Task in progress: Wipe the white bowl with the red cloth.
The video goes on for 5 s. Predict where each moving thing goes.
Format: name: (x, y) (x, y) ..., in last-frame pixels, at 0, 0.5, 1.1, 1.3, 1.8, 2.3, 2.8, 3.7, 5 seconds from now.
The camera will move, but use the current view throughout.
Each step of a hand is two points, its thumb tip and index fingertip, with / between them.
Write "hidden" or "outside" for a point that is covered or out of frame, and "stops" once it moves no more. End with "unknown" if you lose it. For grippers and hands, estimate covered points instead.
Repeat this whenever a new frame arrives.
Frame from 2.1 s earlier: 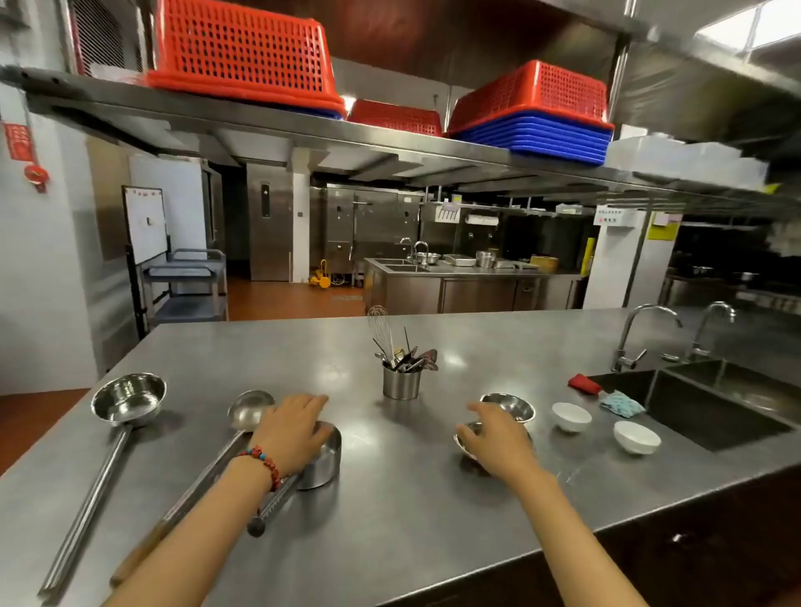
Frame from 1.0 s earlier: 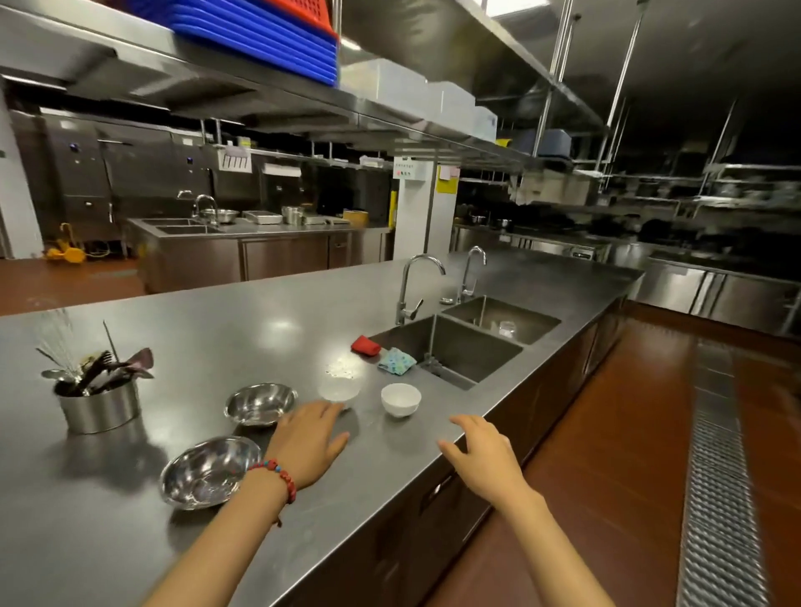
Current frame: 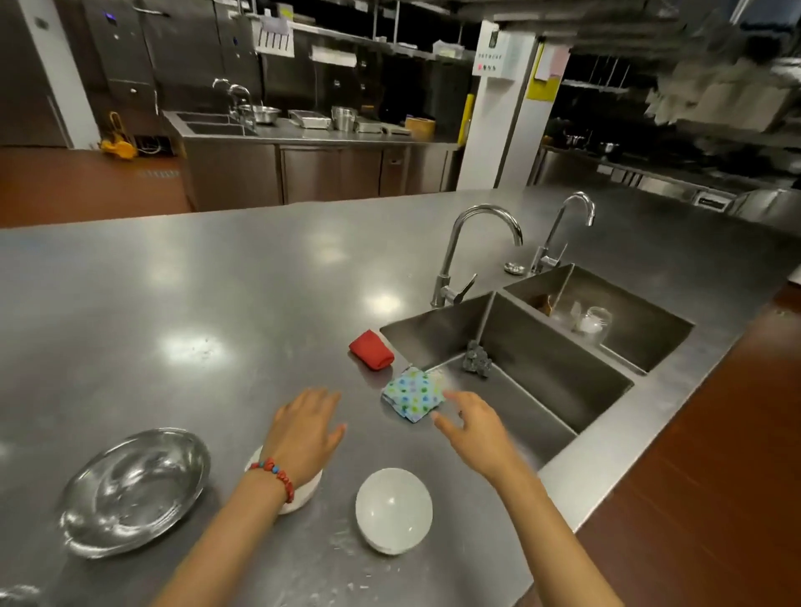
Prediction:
red cloth: (372, 350) (372, 350) (367, 351) (369, 355) (371, 374) (401, 431) (433, 470) (394, 488) (406, 521)
white ceramic bowl: (393, 511) (393, 511) (393, 511) (393, 511) (393, 511) (393, 511) (394, 504) (410, 501) (418, 504)
left hand: (345, 416)/(340, 383) (369, 383)/(354, 360) (358, 386)/(340, 370) (356, 386)/(338, 369) (348, 406)/(328, 391) (358, 486)/(340, 474) (385, 518)/(366, 493) (382, 486)/(375, 470) (383, 497)/(391, 475)
right hand: (431, 412)/(442, 391) (412, 356)/(412, 348) (366, 350)/(365, 336) (366, 350)/(363, 341) (368, 368)/(368, 358) (400, 427)/(398, 409) (430, 466)/(431, 447) (391, 503)/(385, 465) (407, 512)/(400, 507)

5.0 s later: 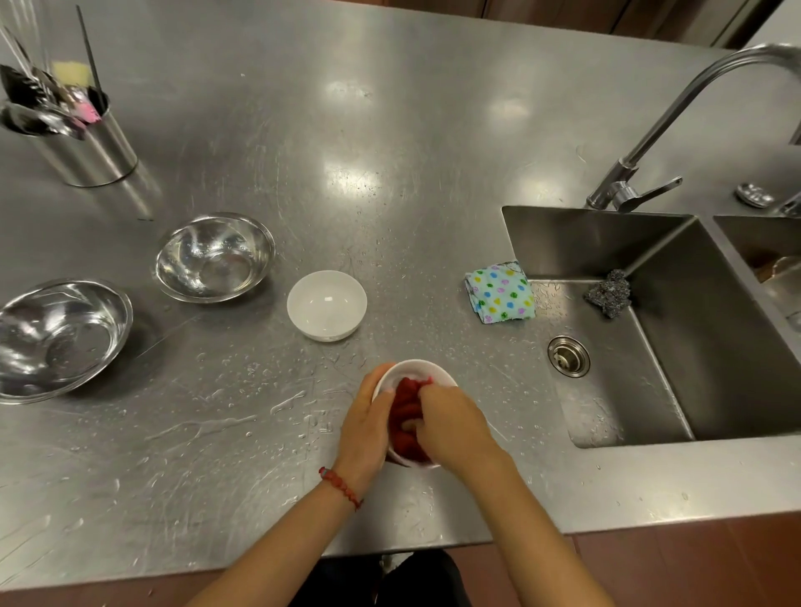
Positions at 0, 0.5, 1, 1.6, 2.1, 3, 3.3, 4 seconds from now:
red cloth: (408, 415) (447, 381) (446, 366) (376, 307) (365, 292) (344, 316) (335, 344) (379, 314)
white ceramic bowl: (416, 411) (408, 392) stops
white ceramic bowl: (327, 305) (327, 305) (327, 305) (327, 304) (325, 296) (342, 321) (346, 342) (336, 319)
left hand: (391, 382)/(406, 366) (378, 364)/(391, 350) (367, 369)/(378, 368) (305, 307)/(304, 299) (309, 305)/(301, 279) (316, 313)/(319, 292) (314, 319)/(328, 307) (300, 299)/(311, 293)
right hand: (410, 408)/(409, 400) (441, 376)/(453, 354) (442, 360)/(454, 338) (371, 301)/(381, 284) (358, 291)/(369, 267) (346, 322)/(353, 306) (330, 336)/(321, 328) (379, 307)/(381, 292)

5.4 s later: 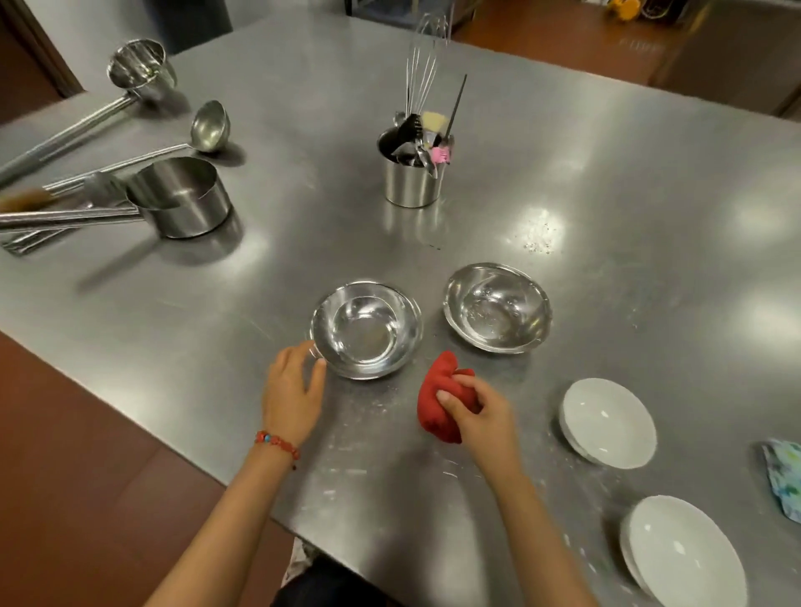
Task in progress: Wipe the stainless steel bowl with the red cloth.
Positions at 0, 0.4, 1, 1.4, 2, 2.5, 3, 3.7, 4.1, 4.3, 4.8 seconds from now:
red cloth: (443, 397) (371, 339) (351, 314) (332, 347) (337, 359) (338, 364) (354, 329) (345, 343) (353, 340) (392, 328) (341, 356)
larger stainless steel bowl: (365, 329) (364, 332) (367, 339) (365, 351) (367, 348) (370, 350) (374, 360) (375, 367) (379, 368) (380, 372) (373, 364)
left hand: (320, 364)/(315, 346) (315, 321)/(311, 321) (315, 308)/(309, 327) (315, 314)/(309, 331) (313, 317)/(310, 333) (316, 319)/(308, 336) (316, 337)/(321, 357) (342, 312)/(338, 330) (334, 323)/(327, 344) (334, 331)/(322, 348) (328, 323)/(322, 341)
right hand: (437, 395)/(444, 379) (363, 335)/(375, 325) (348, 317)/(359, 305) (323, 348)/(326, 338) (331, 357)/(331, 349) (329, 360)/(326, 350) (352, 324)/(365, 320) (341, 337)/(353, 330) (352, 329)/(360, 331) (397, 322)/(400, 330) (335, 353)/(342, 340)

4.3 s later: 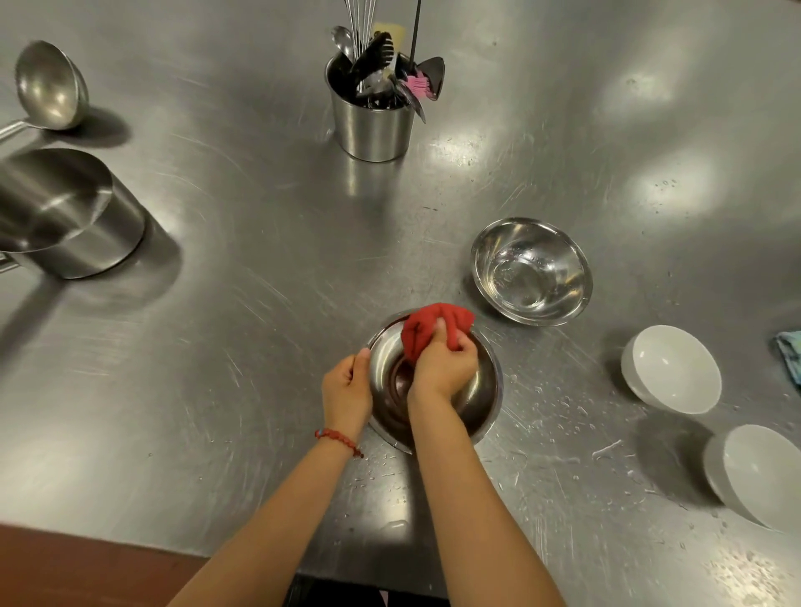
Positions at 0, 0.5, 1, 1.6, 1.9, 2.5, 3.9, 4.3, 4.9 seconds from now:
red cloth: (433, 329) (384, 379) (414, 404) (440, 302) (387, 319) (499, 387) (577, 285) (526, 262) (532, 253)
larger stainless steel bowl: (432, 382) (421, 376) (422, 373) (429, 387) (431, 384) (431, 388) (446, 371) stops
left hand: (363, 351)/(363, 380) (352, 343)/(359, 372) (353, 335)/(350, 370) (367, 343)/(365, 374) (366, 345)/(365, 375) (362, 351)/(365, 387) (468, 256)/(462, 253) (479, 245)/(472, 258) (481, 238)/(483, 259)
right hand: (438, 322)/(442, 329) (378, 380)/(377, 358) (416, 402)/(404, 395) (437, 308)/(447, 281) (385, 322)/(383, 301) (496, 386)/(497, 364) (577, 280)/(582, 261) (522, 260)/(526, 244) (537, 255)/(535, 250)

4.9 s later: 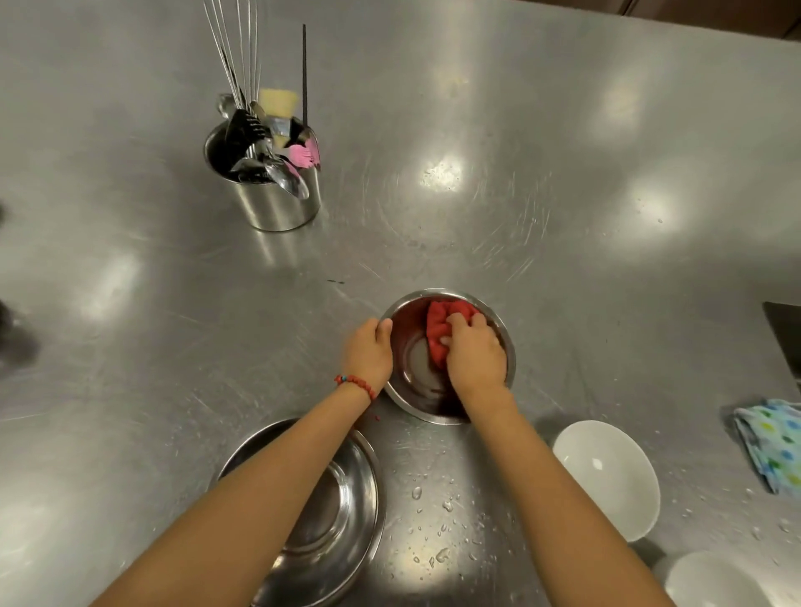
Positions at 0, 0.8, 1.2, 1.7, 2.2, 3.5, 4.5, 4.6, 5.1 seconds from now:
red cloth: (446, 329) (455, 368) (445, 384) (434, 361) (429, 349) (531, 322) (457, 348) (468, 360) (637, 494)
smaller stainless steel bowl: (446, 357) (450, 353) (455, 357) (469, 353) (466, 357) (465, 363) (467, 365) stops
left hand: (385, 317)/(386, 342) (387, 314)/(391, 339) (393, 318)/(395, 343) (405, 313)/(407, 348) (401, 321)/(413, 349) (406, 324)/(408, 354) (404, 330)/(406, 363) (407, 331)/(396, 356) (553, 469)/(538, 423)
right hand: (450, 332)/(451, 324) (455, 361)/(452, 353) (444, 387)/(435, 379) (438, 349)/(436, 355) (425, 348)/(427, 333) (531, 321)/(529, 308) (454, 347)/(455, 329) (464, 358)/(468, 338) (630, 494)/(639, 466)

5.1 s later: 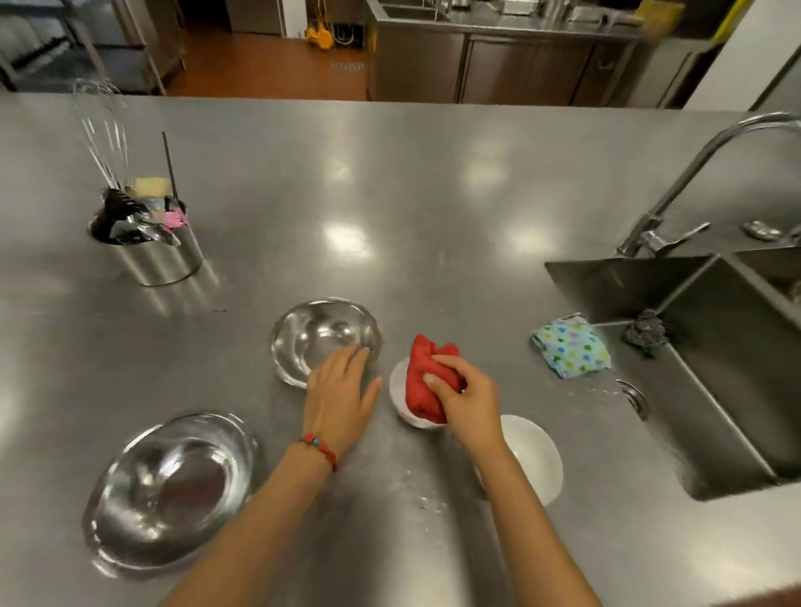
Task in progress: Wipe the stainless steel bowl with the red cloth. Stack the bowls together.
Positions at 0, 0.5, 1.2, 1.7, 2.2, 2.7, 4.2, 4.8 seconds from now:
red cloth: (431, 378) (614, 396) (593, 294) (546, 288) stops
white ceramic bowl: (523, 461) (523, 461) (523, 461) (523, 461) (523, 461) (523, 461) (413, 332) (327, 332)
white ceramic bowl: (416, 393) (416, 393) (416, 393) (416, 393) (416, 393) (416, 393) (317, 364) (261, 332)
left hand: (375, 379)/(363, 354) (525, 400)/(507, 367) (550, 322)/(529, 301) (535, 321)/(514, 302) (525, 332)/(504, 312) (442, 407)/(420, 388) (300, 394)/(291, 373) (238, 351)/(233, 337)
right hand: (424, 377)/(427, 358) (598, 390)/(607, 373) (586, 293)/(585, 281) (542, 287)/(540, 277) (573, 315)/(567, 303) (544, 430)/(537, 417) (440, 331)/(434, 322) (347, 325)/(346, 319)

